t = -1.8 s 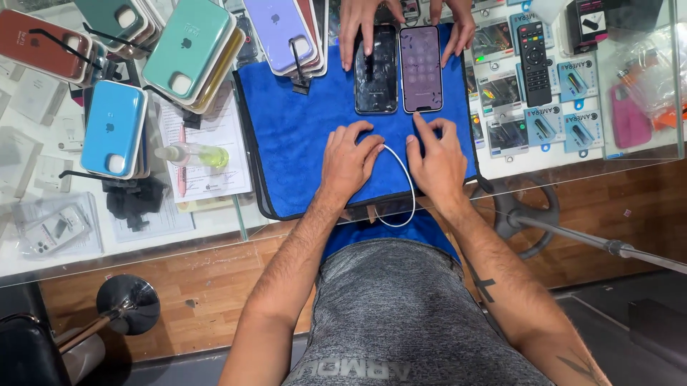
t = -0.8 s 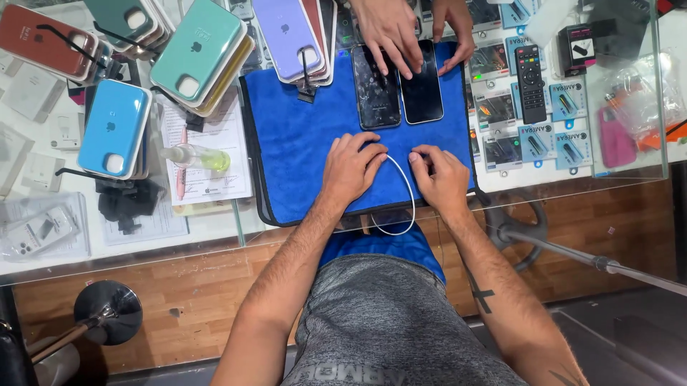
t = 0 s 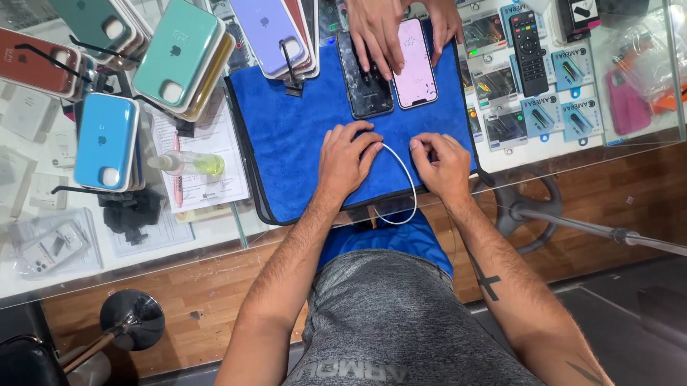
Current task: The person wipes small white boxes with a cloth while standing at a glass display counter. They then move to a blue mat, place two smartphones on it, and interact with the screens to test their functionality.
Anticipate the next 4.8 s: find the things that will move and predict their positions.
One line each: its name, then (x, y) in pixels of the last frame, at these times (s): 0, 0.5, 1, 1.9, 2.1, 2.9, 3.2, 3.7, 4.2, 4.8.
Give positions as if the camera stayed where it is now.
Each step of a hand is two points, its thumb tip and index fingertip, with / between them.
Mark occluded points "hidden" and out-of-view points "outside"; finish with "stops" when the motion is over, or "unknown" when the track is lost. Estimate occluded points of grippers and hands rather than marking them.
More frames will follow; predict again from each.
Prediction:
right hand: (414, 139)/(414, 141) (421, 130)/(417, 123) (430, 101)/(423, 95) (437, 105)/(427, 99) (419, 143)/(408, 135) (410, 151)/(407, 149) stops

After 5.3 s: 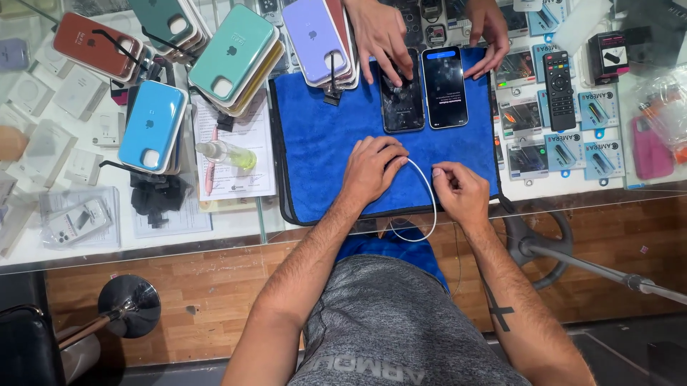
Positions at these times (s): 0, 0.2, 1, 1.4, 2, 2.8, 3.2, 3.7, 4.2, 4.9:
black smartphone with cracked screen: (401, 91) (401, 91) (401, 91) (401, 91) (401, 91) (401, 91) (401, 91) (403, 92) (402, 110) (387, 138)
white charging cable: (434, 205) (434, 204) (434, 204) (436, 204) (439, 202) (427, 190) (430, 181) (477, 135) stops
left hand: (406, 155)/(407, 154) (406, 156)/(407, 155) (406, 157)/(406, 154) (406, 156)/(406, 155) (407, 156)/(407, 154) (401, 157)/(406, 153) (390, 124)/(394, 120) (383, 74)/(390, 33) (383, 106)/(380, 66) (374, 167)/(376, 100)
right hand: (436, 168)/(433, 167) (438, 169)/(434, 167) (438, 168)/(435, 168) (437, 168)/(434, 168) (438, 167)/(435, 167) (424, 169)/(425, 162) (416, 170)/(421, 163) (433, 131)/(477, 91) (462, 122)/(494, 69) (479, 123)/(470, 67)

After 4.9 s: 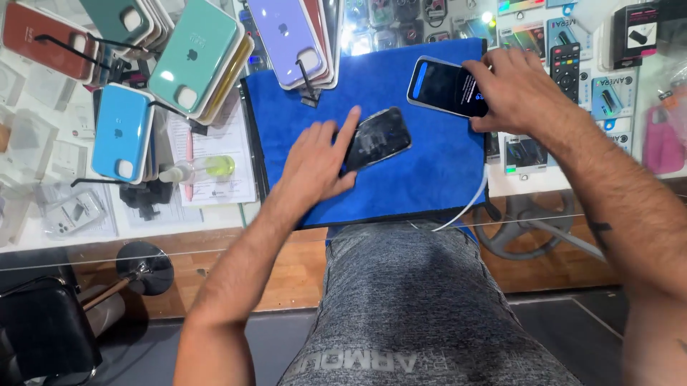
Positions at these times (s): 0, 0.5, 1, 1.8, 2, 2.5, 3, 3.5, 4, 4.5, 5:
black smartphone with cracked screen: (371, 140) (373, 108) (383, 105) (385, 105) (384, 105) (385, 104) (384, 104) (385, 104) (385, 105) (394, 106) (394, 102)
white-edged smartphone: (451, 88) (437, 104) (443, 100) stops
left hand: (355, 175)/(356, 109) (382, 142)/(338, 95) (396, 156)/(357, 102) (384, 151)/(372, 128) (383, 152)/(367, 125) (382, 151)/(359, 121) (348, 129)/(350, 104) (347, 132)/(352, 108) (354, 127)/(358, 112) (363, 122)/(359, 98) (366, 114)/(369, 99)
right hand: (471, 128)/(466, 61) (477, 98)/(407, 77) (444, 157)/(444, 138) (438, 147)/(452, 119) (438, 148)/(457, 117) (393, 160)/(386, 139) (384, 151)/(395, 112) (387, 156)/(407, 117) (383, 161)/(402, 123) (390, 163)/(413, 119) (390, 161)/(410, 117)

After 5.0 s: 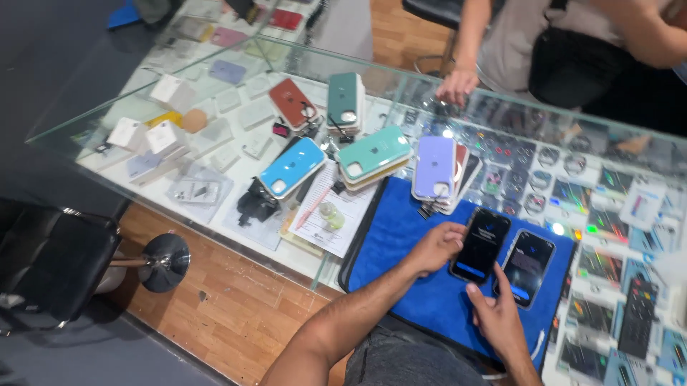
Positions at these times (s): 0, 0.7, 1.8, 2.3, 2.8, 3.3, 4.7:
right hand: (472, 285)/(498, 263) (478, 282)/(490, 276) (489, 283)/(498, 268) (479, 291)/(481, 275) (520, 303)/(531, 296) (511, 303)/(528, 293) (472, 295)/(483, 275)

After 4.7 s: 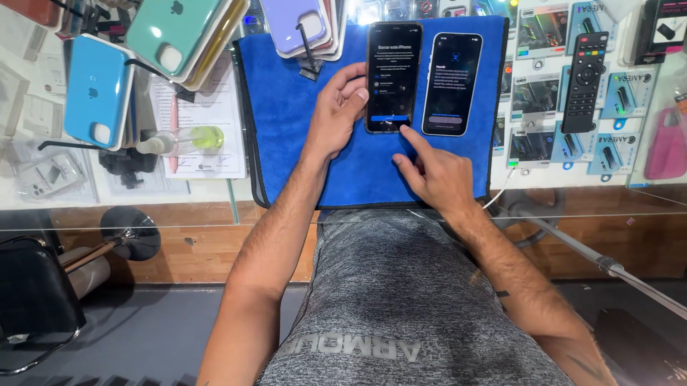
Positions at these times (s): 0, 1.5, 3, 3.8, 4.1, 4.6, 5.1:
left hand: (365, 88)/(371, 67) (366, 90)/(371, 67) (367, 90)/(372, 68) (367, 87)/(372, 65) (368, 86)/(369, 64) (367, 88)/(367, 63) (389, 123)/(366, 80)
right hand: (398, 156)/(403, 128) (391, 155)/(394, 126) (391, 155)/(392, 126) (434, 140)/(470, 114) (440, 138)/(454, 124) (444, 136)/(462, 125) (451, 132)/(469, 118)

